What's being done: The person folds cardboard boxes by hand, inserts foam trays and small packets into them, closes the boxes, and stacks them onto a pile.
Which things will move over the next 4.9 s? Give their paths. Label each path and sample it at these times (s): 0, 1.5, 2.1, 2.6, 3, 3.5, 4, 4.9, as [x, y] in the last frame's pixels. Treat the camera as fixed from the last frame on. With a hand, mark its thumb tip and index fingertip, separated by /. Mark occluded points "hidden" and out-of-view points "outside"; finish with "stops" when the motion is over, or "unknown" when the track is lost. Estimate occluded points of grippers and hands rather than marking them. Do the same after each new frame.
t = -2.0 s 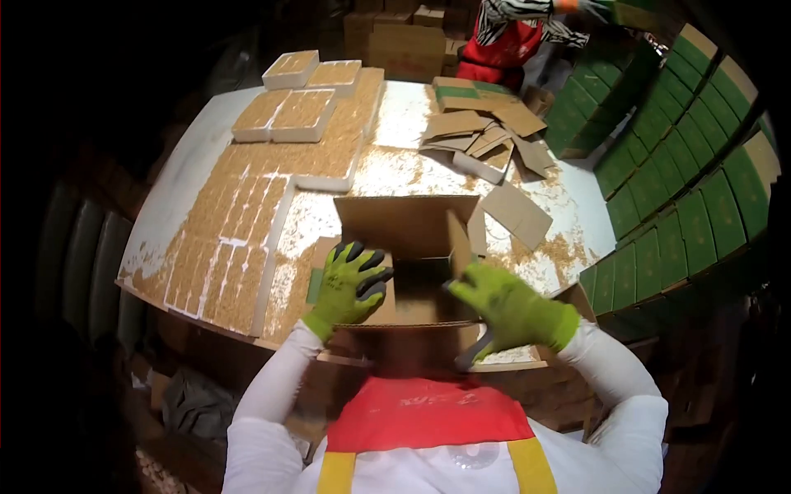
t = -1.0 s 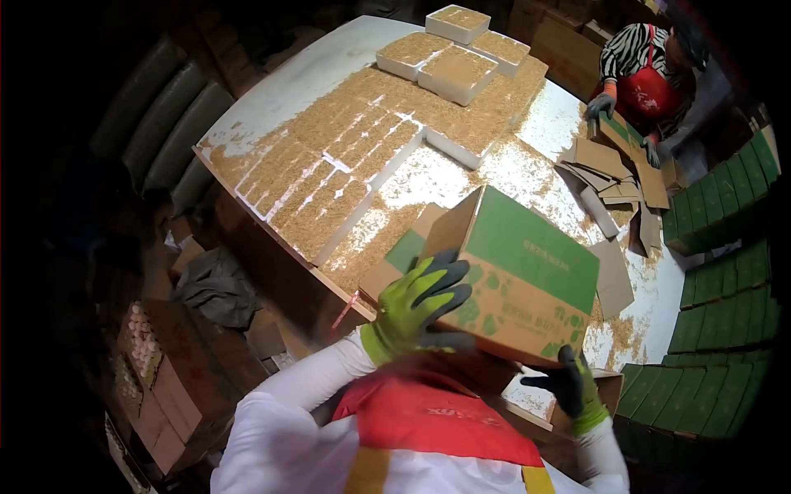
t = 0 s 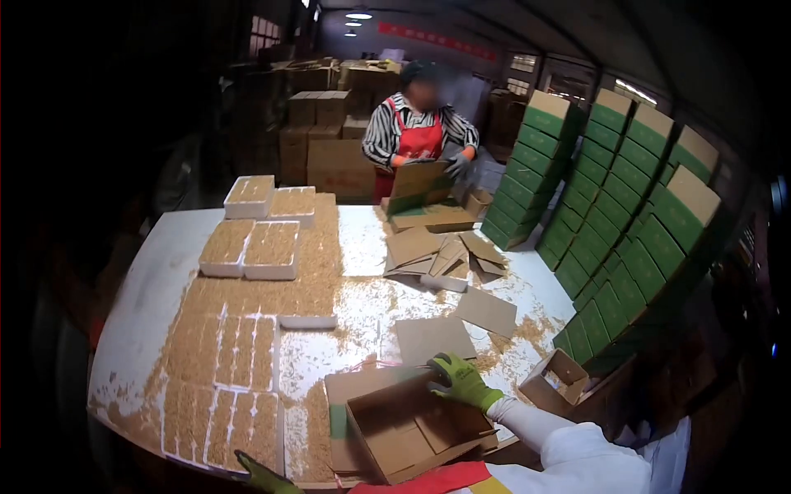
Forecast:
white foam tray filled with husks: [241, 430] [436, 411] [413, 431] [412, 435] [420, 431] [440, 430] [440, 430] hidden
flat cardboard sheet: [434, 338] [434, 338] [434, 338] [434, 338] [434, 338] [453, 341] [462, 315] [442, 415]
small colorful packet: hidden hidden hidden hidden hidden [564, 377] [546, 363] hidden
left hand: [235, 450]/[244, 462] [368, 443]/[358, 419] [355, 437]/[348, 411] [373, 426]/[371, 403] [389, 362]/[387, 352] [432, 352]/[424, 314] [415, 331]/[425, 318] [365, 451]/[362, 428]
right hand: [431, 386]/[433, 361] [477, 384]/[477, 361] [450, 406]/[458, 391] [458, 427]/[458, 418] [398, 458]/[393, 457] [562, 379]/[568, 375] [552, 368]/[555, 369] [487, 434]/[486, 416]

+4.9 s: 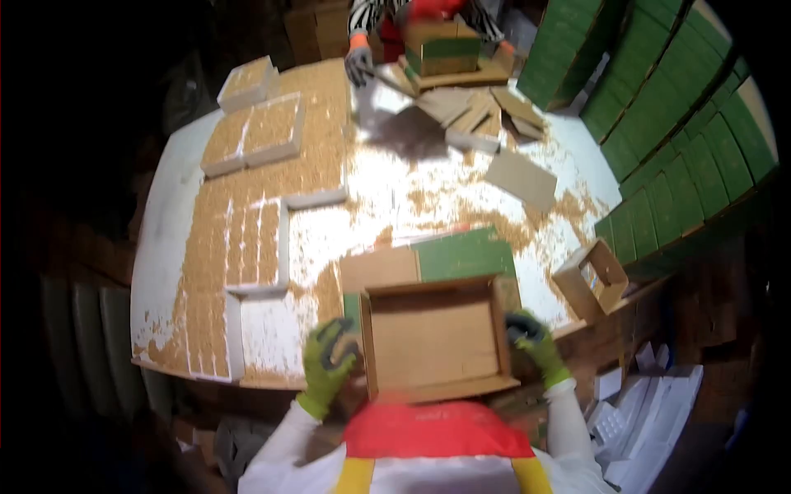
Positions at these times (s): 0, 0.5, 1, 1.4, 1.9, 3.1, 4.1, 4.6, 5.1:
green and brown cardboard box: [436, 340] [426, 324] [588, 219] hidden hidden hidden hidden hidden hidden
green and brown cardboard box: [433, 262] [433, 262] [433, 262] [433, 262] [433, 262] [425, 293] [432, 275] [430, 269] [426, 293]
flat cardboard sheet: [433, 343] [433, 343] [639, 236] hidden hidden hidden hidden hidden hidden
stack of green boxes: [686, 204] [686, 204] [686, 204] [696, 179] [699, 176] [692, 183] stops
left hand: [360, 355]/[355, 328] [388, 332]/[373, 318] [530, 238]/[544, 233] unknown
right hand: [505, 341]/[507, 317] [469, 333]/[488, 310] [685, 263]/[679, 231] unknown

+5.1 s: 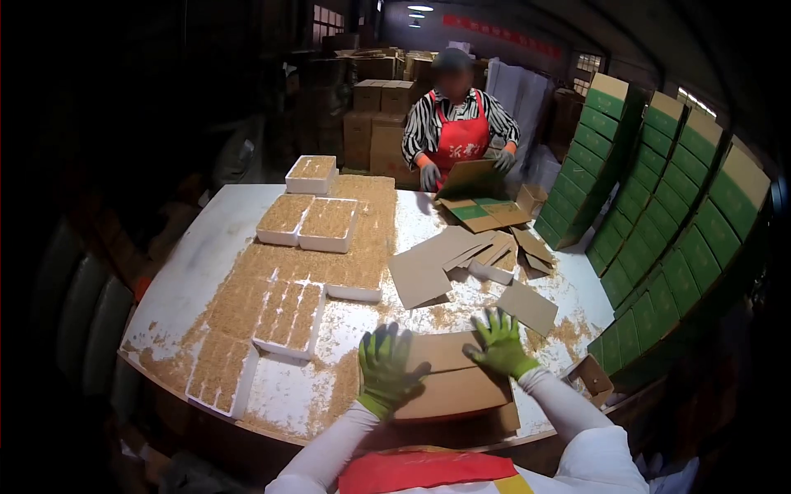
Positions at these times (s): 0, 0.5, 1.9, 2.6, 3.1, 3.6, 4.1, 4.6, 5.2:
green and brown cardboard box: [439, 383] [461, 346] [431, 390] [384, 355] [384, 355] [430, 389] [431, 397] stops
white foam tray filled with husks: [222, 374] [222, 374] [220, 375] [447, 382] [439, 386] [428, 392] [435, 396] [435, 396] hidden
flat cardboard sheet: [419, 279] [419, 279] [419, 279] [419, 279] [419, 279] [419, 279] [424, 277] [445, 279] [473, 368]
left hand: [422, 365]/[404, 335] [422, 392]/[396, 344] [201, 391]/[212, 384] [387, 366]/[390, 355] [374, 382]/[372, 355] [377, 384]/[374, 354] [424, 313]/[424, 276] [431, 286]/[432, 278] [425, 371]/[441, 361]
right hand: [471, 337]/[487, 306] [519, 365]/[507, 364] [460, 367]/[483, 335] [511, 369]/[502, 359] [491, 367]/[489, 357] [462, 373]/[477, 368] [515, 380]/[516, 375] [578, 387]/[587, 380] [481, 399]/[494, 375]

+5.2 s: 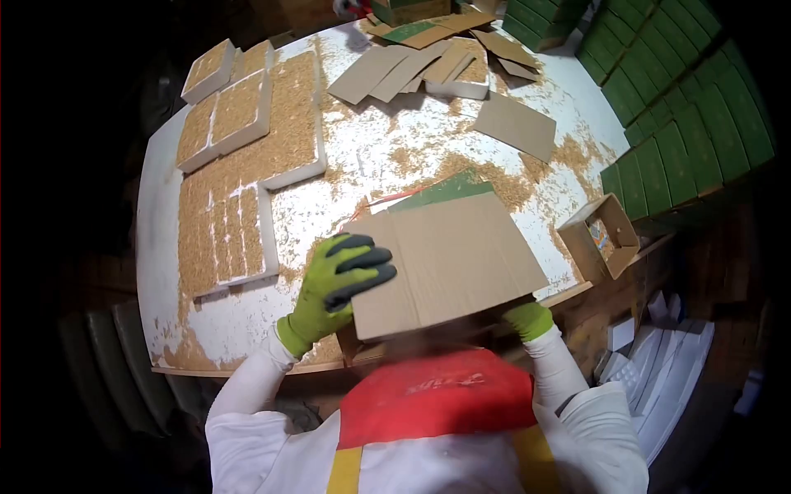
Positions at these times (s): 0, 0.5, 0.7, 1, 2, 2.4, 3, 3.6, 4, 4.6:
green and brown cardboard box: [426, 336] [426, 336] [426, 336] [404, 276] hidden hidden hidden hidden hidden hidden
flat cardboard sheet: [442, 262] [402, 288] [404, 285] [404, 285] hidden hidden hidden hidden hidden hidden
stack of green boxes: [686, 154] [686, 154] [686, 154] [686, 154] [743, 134] [745, 130] [732, 161] [734, 176] [725, 177] hidden
left hand: [369, 289]/[386, 272] [362, 330]/[379, 304] [328, 323]/[322, 300] [367, 309]/[342, 278] unknown
right hand: [474, 281]/[483, 248] [435, 295]/[431, 265] [495, 270]/[493, 248] [454, 265]/[483, 230] unknown

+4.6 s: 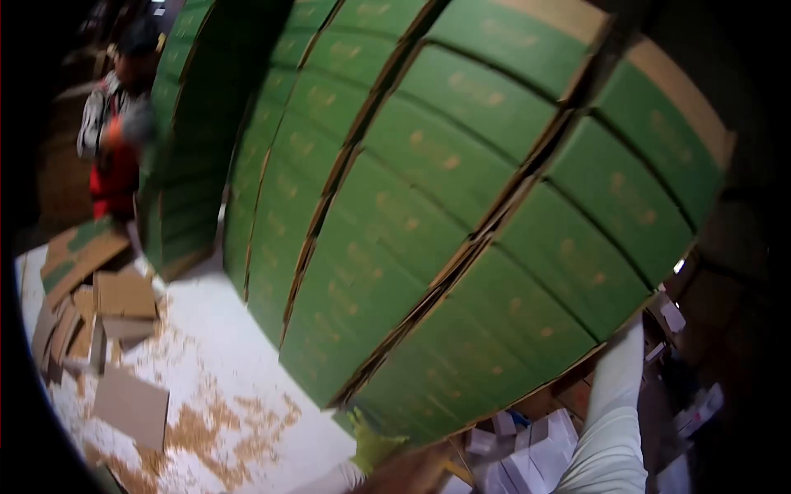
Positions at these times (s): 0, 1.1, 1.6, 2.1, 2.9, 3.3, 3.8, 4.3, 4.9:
green and brown cardboard box: [624, 198] hidden hidden [604, 185] [604, 185] [604, 185] [604, 185] [604, 185] hidden
green and brown cardboard box: [667, 123] hidden hidden [649, 97] [649, 97] [649, 97] [649, 97] [649, 97] hidden
stack of green boxes: [531, 303] hidden hidden [466, 333] stops

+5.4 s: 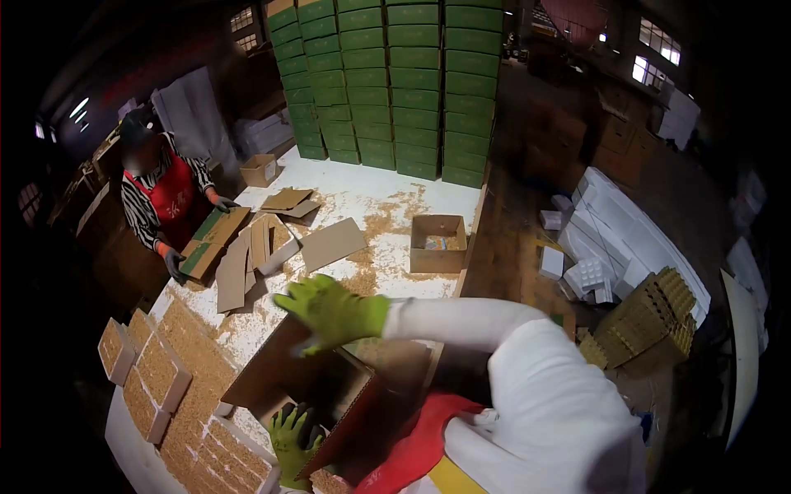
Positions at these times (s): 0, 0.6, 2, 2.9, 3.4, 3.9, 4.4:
green and brown cardboard box: [309, 389] [317, 384] [355, 385] [396, 402] [395, 424] [347, 402] [341, 399]
white foam tray filled with husks: [235, 459] [235, 459] [231, 465] [290, 421] [324, 414] [330, 405] [334, 411]
left hand: [320, 432]/[310, 413] [305, 406]/[275, 385] [243, 466]/outside [277, 467]/[258, 456] [308, 450]/[286, 448] [319, 442]/[298, 454] [327, 442]/[290, 449]
right hand: [299, 349]/[280, 296] [269, 309]/[261, 280] [341, 349]/[319, 323] [321, 337]/[326, 331] [318, 343]/[314, 337] [322, 340]/[320, 334] [326, 345]/[318, 333]

